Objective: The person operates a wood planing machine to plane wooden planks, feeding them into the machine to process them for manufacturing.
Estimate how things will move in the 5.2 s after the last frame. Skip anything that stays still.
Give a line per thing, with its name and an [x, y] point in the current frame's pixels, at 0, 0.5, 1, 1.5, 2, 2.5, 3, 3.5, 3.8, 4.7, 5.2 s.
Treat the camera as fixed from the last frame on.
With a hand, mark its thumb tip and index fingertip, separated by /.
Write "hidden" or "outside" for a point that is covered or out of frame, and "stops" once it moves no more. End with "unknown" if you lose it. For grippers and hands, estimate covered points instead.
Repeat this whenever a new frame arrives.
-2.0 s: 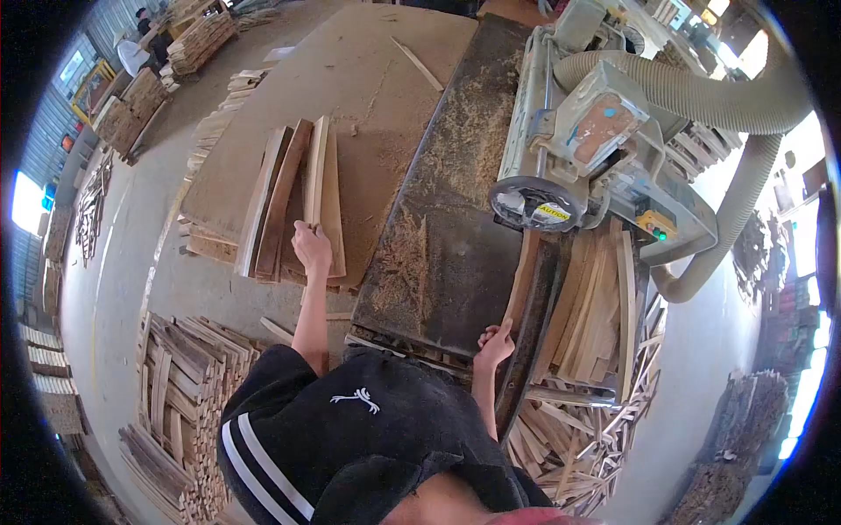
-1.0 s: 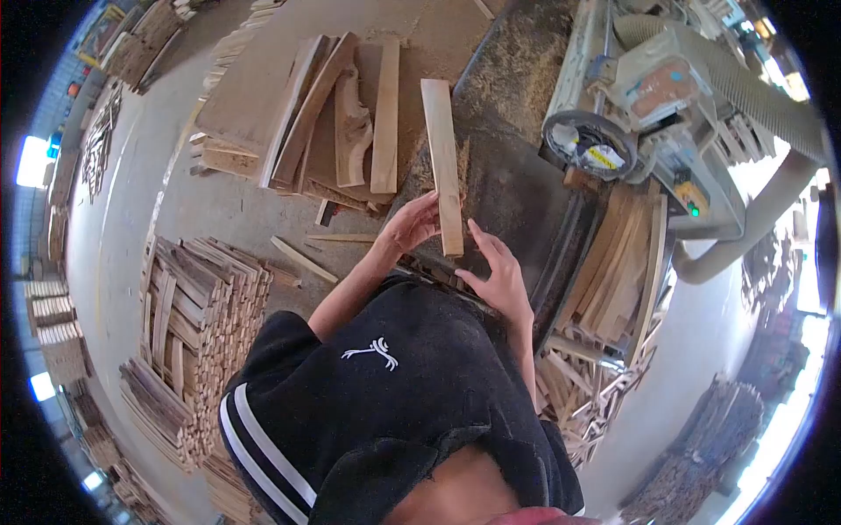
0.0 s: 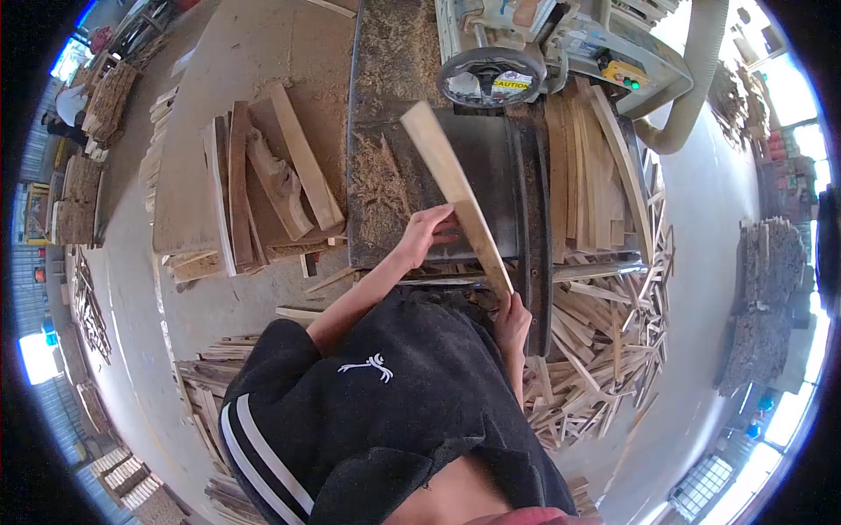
pale straight wooden plank: [459, 194] [506, 192] [503, 167] [502, 150] [502, 151] [497, 136] [492, 119] hidden hidden hidden hidden
light tan straight wooden plank: [305, 157] [305, 157] [305, 157] [305, 157] [305, 157] [305, 157] [301, 158] [377, 173] [423, 183] [470, 202] [503, 194]
left hand: [447, 206]/[456, 208] [502, 211]/[512, 209] [445, 182]/[460, 183] [485, 206]/[501, 211] [497, 206]/[513, 210] [336, 173]/[320, 166] [312, 161]/[293, 157] [368, 176]/[389, 161] [416, 186]/[436, 188] [467, 212]/[478, 220] [515, 259]/[502, 224]
right hand: [502, 294]/[504, 295] [510, 283]/[494, 294] [509, 245]/[500, 256] [509, 212]/[500, 229] [511, 207]/[494, 225] [496, 166]/[488, 171] [491, 204]/[482, 210] [423, 259]/[426, 222] [457, 275]/[465, 246] [501, 305]/[510, 287] [505, 288]/[492, 289]

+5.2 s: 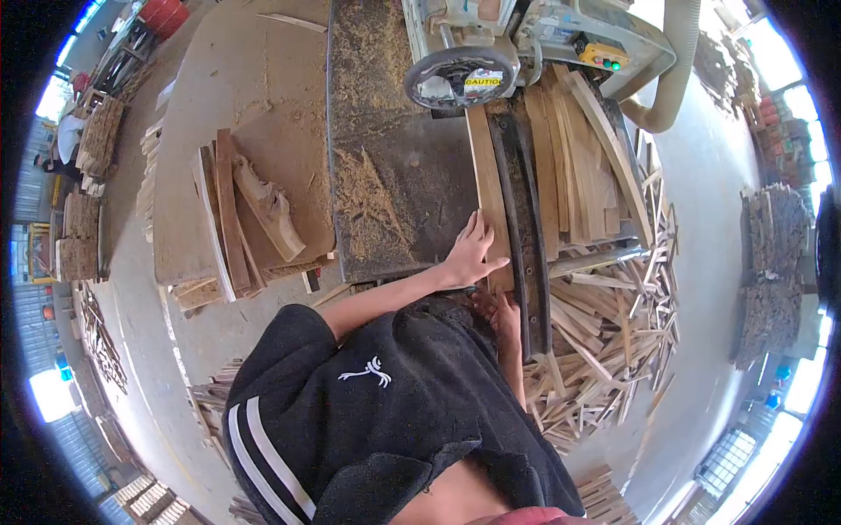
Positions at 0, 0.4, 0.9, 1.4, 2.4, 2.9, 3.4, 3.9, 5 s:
light tan straight wooden plank: [489, 194] [485, 171] [480, 161] [473, 136] hidden hidden hidden hidden hidden
knotty plank with wavy edge: [268, 207] [268, 207] [268, 207] [264, 200] [361, 194] [417, 220] [479, 216] [488, 198] [487, 196]
left hand: [505, 260]/[490, 225] [499, 228]/[484, 190] [410, 189]/[397, 165] [292, 220]/[257, 223] [325, 210]/[361, 206] [396, 213]/[436, 209] [459, 241]/[451, 236] [492, 236]/[465, 214] [493, 267]/[467, 222]
right hand: [501, 289]/[488, 290] [498, 246]/[484, 264] [492, 210]/[480, 229] [484, 159]/[471, 172] [415, 248]/[420, 220] [454, 316]/[446, 297] [495, 308]/[488, 318] [496, 282]/[483, 291] [495, 281]/[484, 295]

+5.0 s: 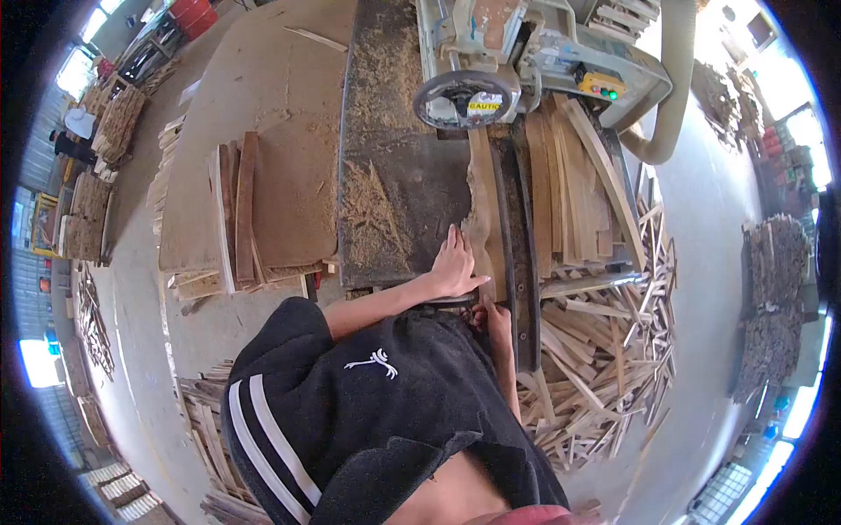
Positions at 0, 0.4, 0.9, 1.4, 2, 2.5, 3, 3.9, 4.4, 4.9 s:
knotty plank with wavy edge: [484, 214] [481, 203] [474, 169] [471, 149] hidden hidden hidden hidden hidden hidden
reddish-brown wooden plank: [246, 207] [246, 207] [246, 207] [246, 207] [247, 211] [291, 201] [395, 222] [488, 224] stops
left hand: [485, 280]/[463, 236] [483, 246]/[458, 204] [461, 236]/[446, 201] [307, 206]/[282, 199] [252, 243]/[219, 239] [291, 225]/[297, 225] [362, 221]/[400, 219] [484, 239]/[484, 232] [473, 214]/[480, 216] [479, 191]/[475, 182]
right hand: [487, 295]/[476, 309] [485, 266]/[472, 279] [487, 205]/[474, 218] [477, 172]/[467, 180] [449, 224]/[441, 234] [430, 242]/[429, 240] [441, 291]/[445, 257] [496, 310]/[479, 315] [494, 304]/[477, 312] [521, 249]/[519, 271]

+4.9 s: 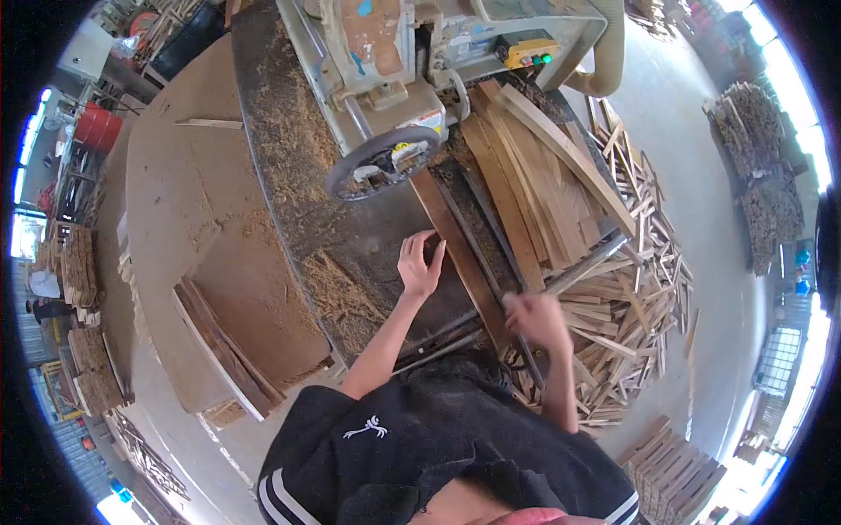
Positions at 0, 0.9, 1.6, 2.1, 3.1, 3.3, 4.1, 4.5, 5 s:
reddish-brown wooden plank: [460, 256] [447, 255] [444, 256] [445, 257] [432, 262] [423, 246] [399, 201] [408, 216] [421, 239]
left hand: [442, 243]/[433, 234] [445, 247]/[413, 217] [447, 253]/[413, 220] [446, 254]/[412, 221] [437, 253]/[405, 222] [434, 249]/[406, 220] [427, 249]/[426, 232] [435, 252]/[434, 235] [426, 243]/[424, 238]
right hand: [508, 297]/[512, 314] [509, 70]/[512, 62] [501, 63]/[504, 57] [502, 63]/[504, 58] [423, 57]/[431, 42] [176, 158]/[189, 123] [188, 169]/[184, 150] [218, 162]/[213, 144] [241, 86]/[242, 52]

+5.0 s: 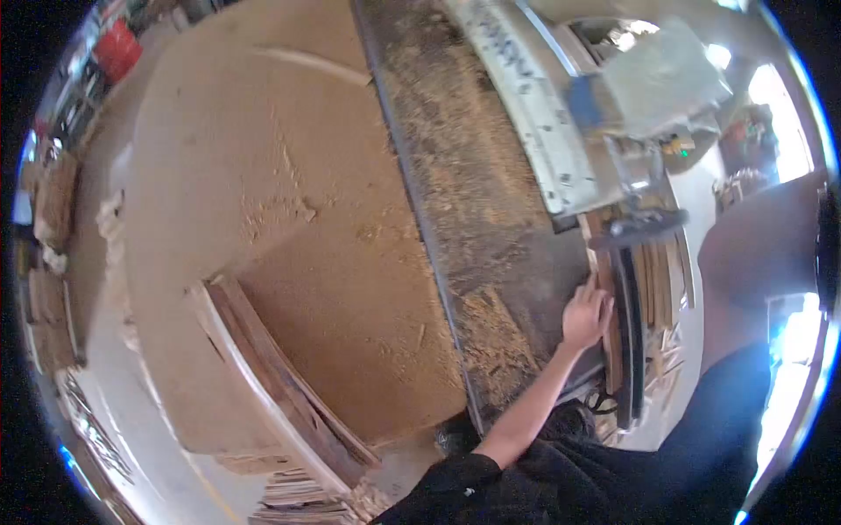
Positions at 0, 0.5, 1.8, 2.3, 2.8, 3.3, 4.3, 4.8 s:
reddish-brown wooden plank: [605, 295] [626, 317] [621, 335] [627, 308] [629, 307] [624, 311] [464, 396] [408, 395]
left hand: [610, 301]/[603, 294] [628, 306]/[615, 295] [617, 306]/[607, 292] [629, 305]/[617, 293] [631, 307]/[618, 294] [619, 298]/[614, 296] [482, 382]/[448, 380] [424, 393]/[403, 386]
right hand: [654, 83]/[662, 48] [744, 196]/[736, 171] [659, 266]/[668, 252] [668, 152]/[664, 151] [671, 162]/[670, 159] [607, 348]/[615, 327] [511, 402]/[502, 383] [707, 234]/[706, 223]

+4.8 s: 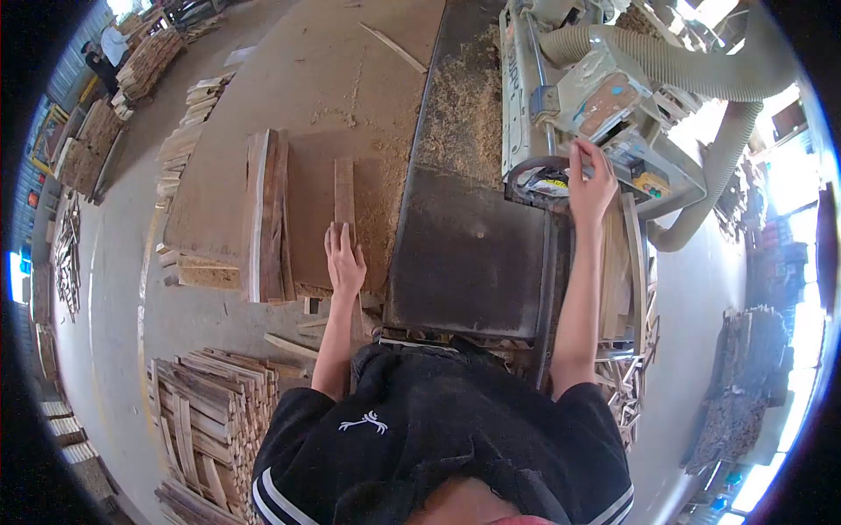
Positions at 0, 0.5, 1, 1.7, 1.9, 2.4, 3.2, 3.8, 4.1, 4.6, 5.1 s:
reddish-brown wooden plank: [346, 236] [323, 224] [313, 214] [306, 211] stops
left hand: [357, 246]/[346, 223] [332, 231]/[324, 207] [318, 220]/[313, 201] [311, 214]/[304, 192] stops
right hand: [575, 150]/[576, 144] [551, 130]/[559, 141] stops

